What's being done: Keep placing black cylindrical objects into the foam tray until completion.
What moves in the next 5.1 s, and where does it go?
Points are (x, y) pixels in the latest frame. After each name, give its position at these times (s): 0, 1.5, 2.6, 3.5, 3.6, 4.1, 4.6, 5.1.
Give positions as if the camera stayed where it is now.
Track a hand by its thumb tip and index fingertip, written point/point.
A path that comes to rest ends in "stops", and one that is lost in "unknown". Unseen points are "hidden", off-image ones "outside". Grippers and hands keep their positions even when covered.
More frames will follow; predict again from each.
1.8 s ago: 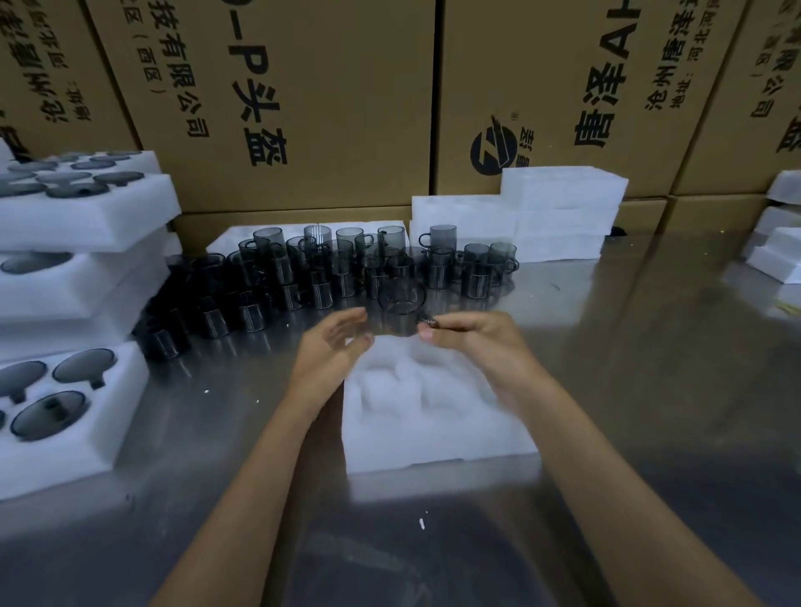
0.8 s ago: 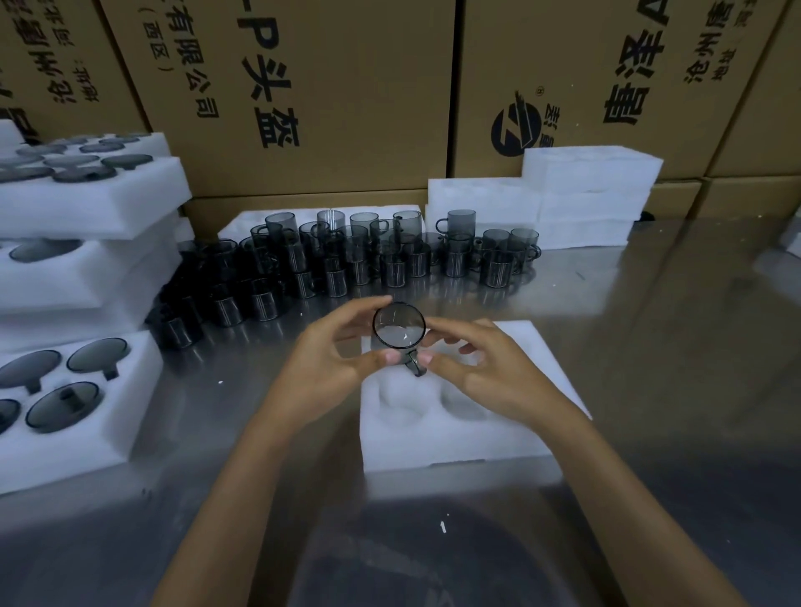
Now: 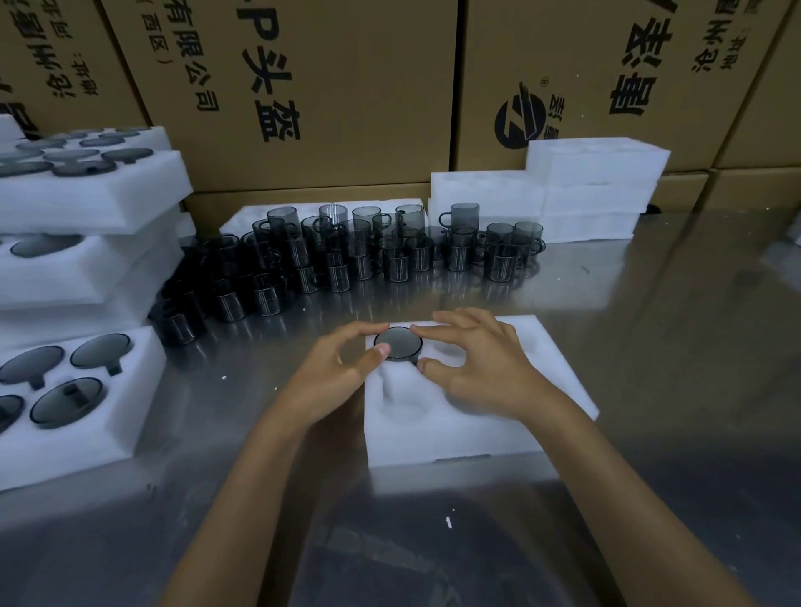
smoky black glass cup: (397, 344) (352, 343) stops
smoky black glass cup: hidden (353, 222) (439, 318) (444, 335) (444, 338) (444, 343) (424, 339) (424, 339)
left hand: (386, 346)/(393, 326) (348, 329)/(362, 315) (458, 356)/(430, 309) (430, 326)/(433, 308) (427, 327)/(429, 310) (433, 337)/(430, 323) (404, 334)/(403, 321) (399, 329)/(400, 321)
right hand: (418, 356)/(408, 320) (348, 244)/(362, 233) (476, 322)/(459, 296) (472, 321)/(459, 309) (470, 323)/(458, 311) (467, 336)/(458, 324) (440, 305)/(428, 296) (400, 243)/(398, 220)

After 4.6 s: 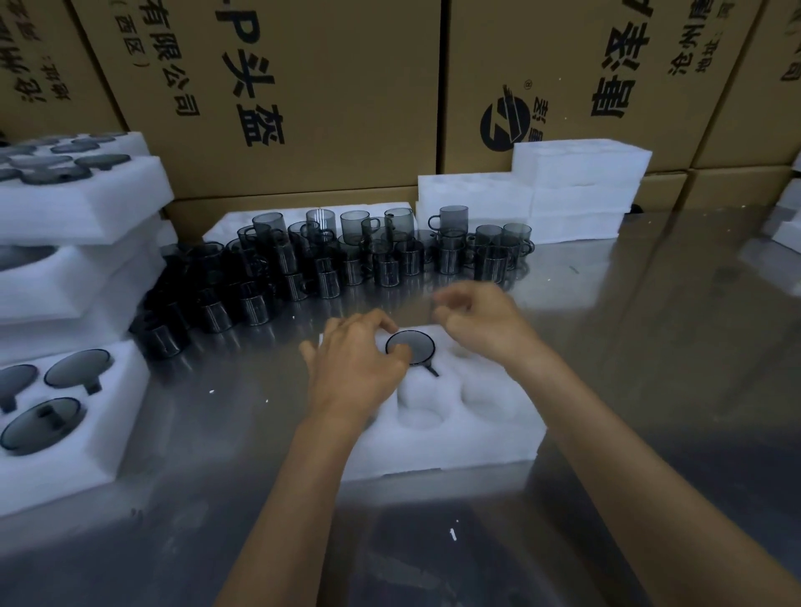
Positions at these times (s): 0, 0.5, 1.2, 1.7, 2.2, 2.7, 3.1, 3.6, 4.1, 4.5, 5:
smoky black glass cup: (400, 228) (394, 227) (423, 289) (478, 317) (478, 321) (477, 333) (472, 340) stops
left hand: (398, 339)/(396, 326) (392, 334)/(392, 326) (383, 320)/(392, 324) (473, 346)/(465, 280) (490, 348)/(459, 302) (479, 330)/(463, 293) (455, 328)/(449, 318) (455, 334)/(449, 325) (444, 324)/(437, 293) (273, 261)/(254, 237) (241, 269)/(240, 259)
right hand: (433, 309)/(420, 300) (390, 246)/(386, 224) (431, 309)/(449, 288) (498, 347)/(491, 284) (501, 341)/(490, 288) (519, 317)/(489, 298) (518, 319)/(484, 308) (514, 329)/(480, 321) (521, 325)/(500, 317) (531, 309)/(501, 322) (531, 303)/(499, 325)

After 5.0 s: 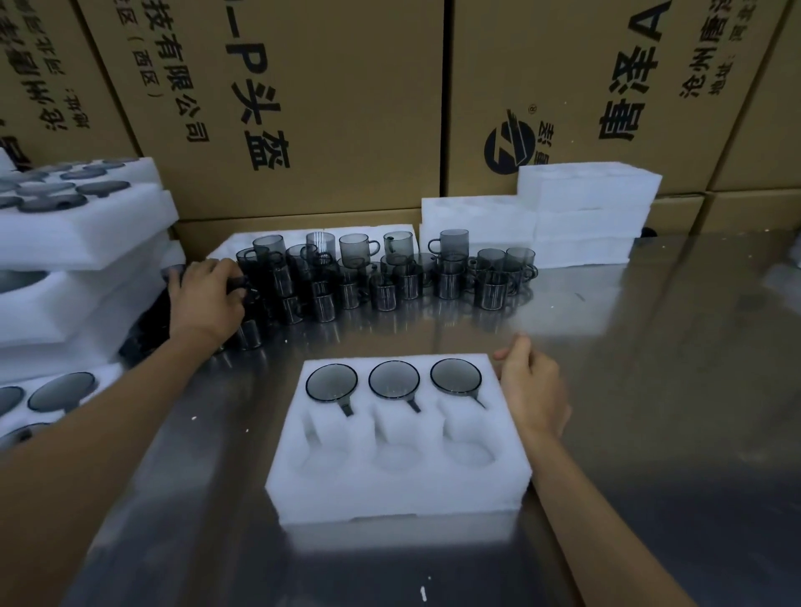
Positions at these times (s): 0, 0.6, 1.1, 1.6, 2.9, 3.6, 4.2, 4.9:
smoky black glass cup: (235, 292) (345, 349) (374, 393) (379, 403) (302, 460) (319, 450) stops
smoky black glass cup: hidden hidden hidden hidden hidden hidden (276, 276) (405, 354)
left hand: (233, 292)/(233, 283) (350, 369)/(342, 359) (361, 413)/(387, 377) (360, 389)/(363, 367) (317, 426)/(303, 353) (242, 357)/(251, 338) (283, 288)/(285, 287) (417, 399)/(399, 310)
right hand: (526, 336)/(494, 356) (514, 343)/(502, 335) (384, 417)/(389, 326) (345, 435)/(406, 374) (325, 456)/(341, 434) (553, 352)/(532, 352) (548, 353)/(529, 374) (425, 364)/(416, 323)

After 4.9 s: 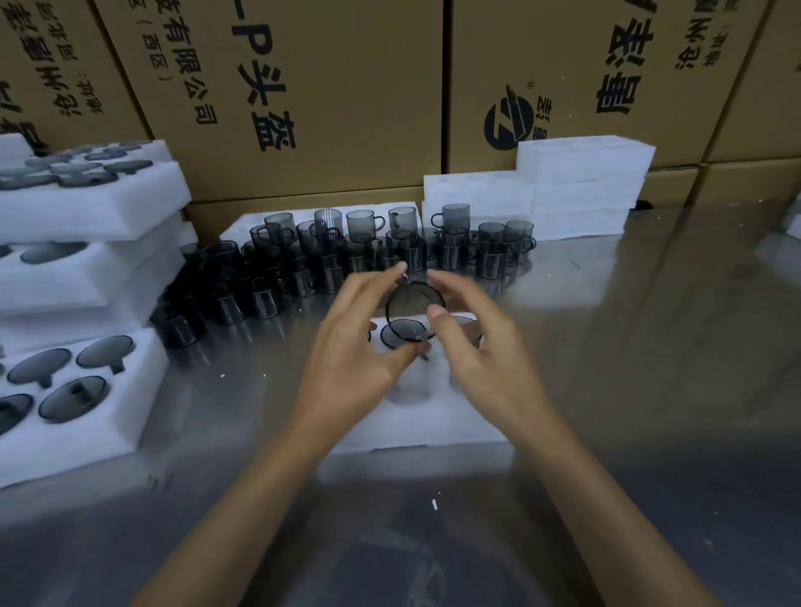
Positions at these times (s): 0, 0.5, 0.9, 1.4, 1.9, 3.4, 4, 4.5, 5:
smoky black glass cup: (414, 310) (402, 362) (403, 375) (405, 383) (405, 383) (416, 380) stops
smoky black glass cup: hidden hidden hidden hidden hidden (226, 255) (269, 240) (462, 325) (467, 343)
left hand: (426, 344)/(410, 265) (433, 414)/(401, 346) (396, 358)/(403, 348) (391, 377)/(378, 309) (390, 373)/(373, 304) (241, 267)/(210, 237) (263, 249)/(262, 244) (444, 343)/(456, 326) (441, 365)/(452, 317)
right hand: (433, 310)/(424, 276) (420, 338)/(406, 340) (423, 348)/(407, 350) (424, 358)/(415, 325) (422, 356)/(424, 328) (506, 323)/(488, 317) (501, 322)/(486, 318) (461, 356)/(456, 286) (454, 373)/(477, 320)

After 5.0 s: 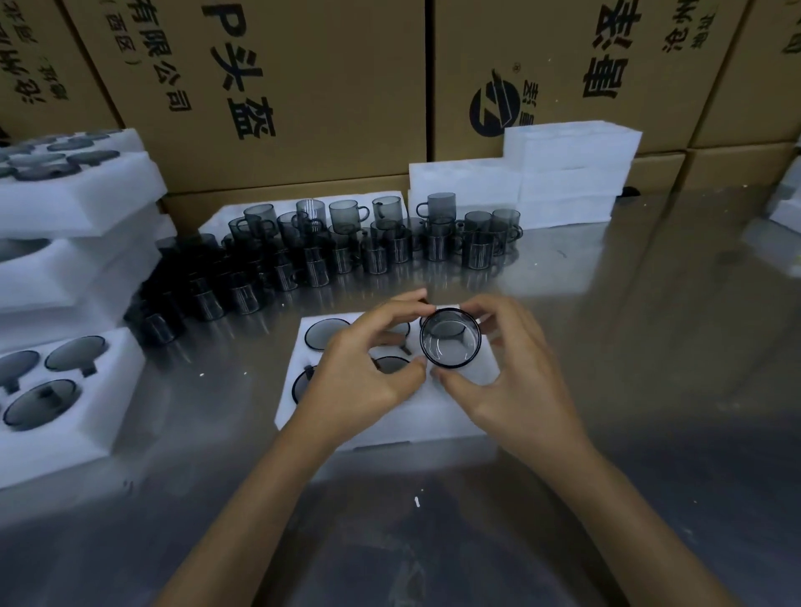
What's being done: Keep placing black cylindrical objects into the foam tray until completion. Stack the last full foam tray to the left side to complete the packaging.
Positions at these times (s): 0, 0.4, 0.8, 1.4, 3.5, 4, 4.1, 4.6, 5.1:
white foam tray: (390, 379) (390, 379) (390, 379) (390, 379) hidden outside (53, 363) stops
smoky black glass cup: (327, 334) (327, 334) (327, 334) (327, 334) hidden outside outside hidden hidden
smoky black glass cup: (394, 329) (394, 329) (394, 329) (394, 329) hidden outside outside stops
smoky black glass cup: (441, 324) (441, 324) (441, 324) (441, 324) hidden (65, 321) stops
smoky black glass cup: (303, 387) (303, 387) (303, 387) (303, 387) hidden outside outside hidden hidden
smoky black glass cup: (390, 369) (390, 369) (390, 369) (390, 369) hidden outside outside stops
smoky black glass cup: (449, 338) (459, 355) (460, 365) (457, 372) hidden (25, 375) (32, 373) stops
left hand: (423, 361)/(433, 312) (452, 375)/(447, 330) (453, 380)/(445, 336) (450, 385)/(446, 347) unknown
right hand: (436, 369)/(459, 314) (442, 384)/(449, 334) (476, 339)/(462, 327) (469, 359)/(467, 323) unknown

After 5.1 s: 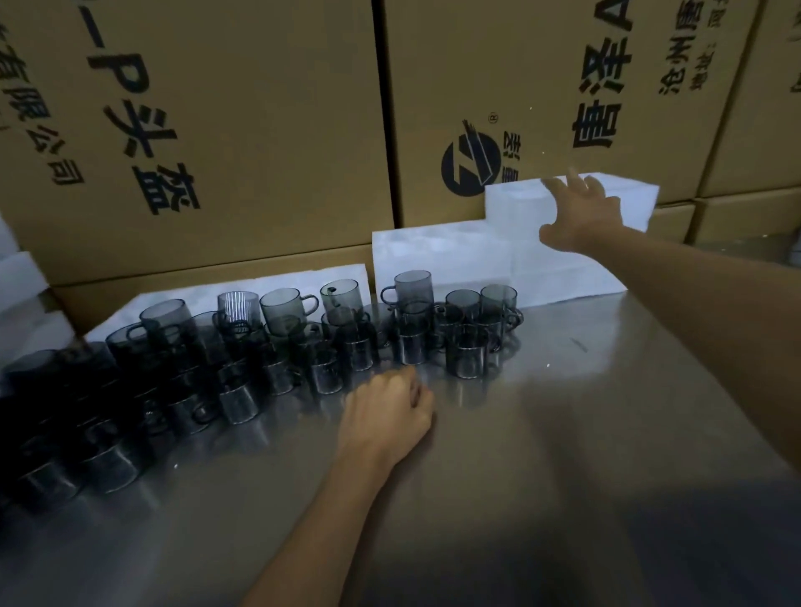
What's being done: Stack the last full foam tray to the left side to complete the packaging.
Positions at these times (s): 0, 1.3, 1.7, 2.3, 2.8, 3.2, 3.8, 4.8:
white foam tray: (569, 210) outside outside outside stops
smoky black glass cup: (467, 353) hidden (467, 351) (351, 480) (324, 585) (296, 550) (320, 528) (324, 523)
left hand: (419, 384)/(402, 403) (296, 528)/(300, 491) (302, 517)/(317, 489) (279, 527)/(281, 488) outside/(279, 560) (229, 596)/(238, 505) (270, 565)/(283, 481) (277, 575)/(298, 510)
right hand: (548, 232)/(550, 184) (356, 425)/(384, 416) (472, 375)/(476, 348) (319, 562)/(385, 531) outside/(315, 528) outside/(313, 519) (375, 604)/(328, 530) outside/(332, 565)

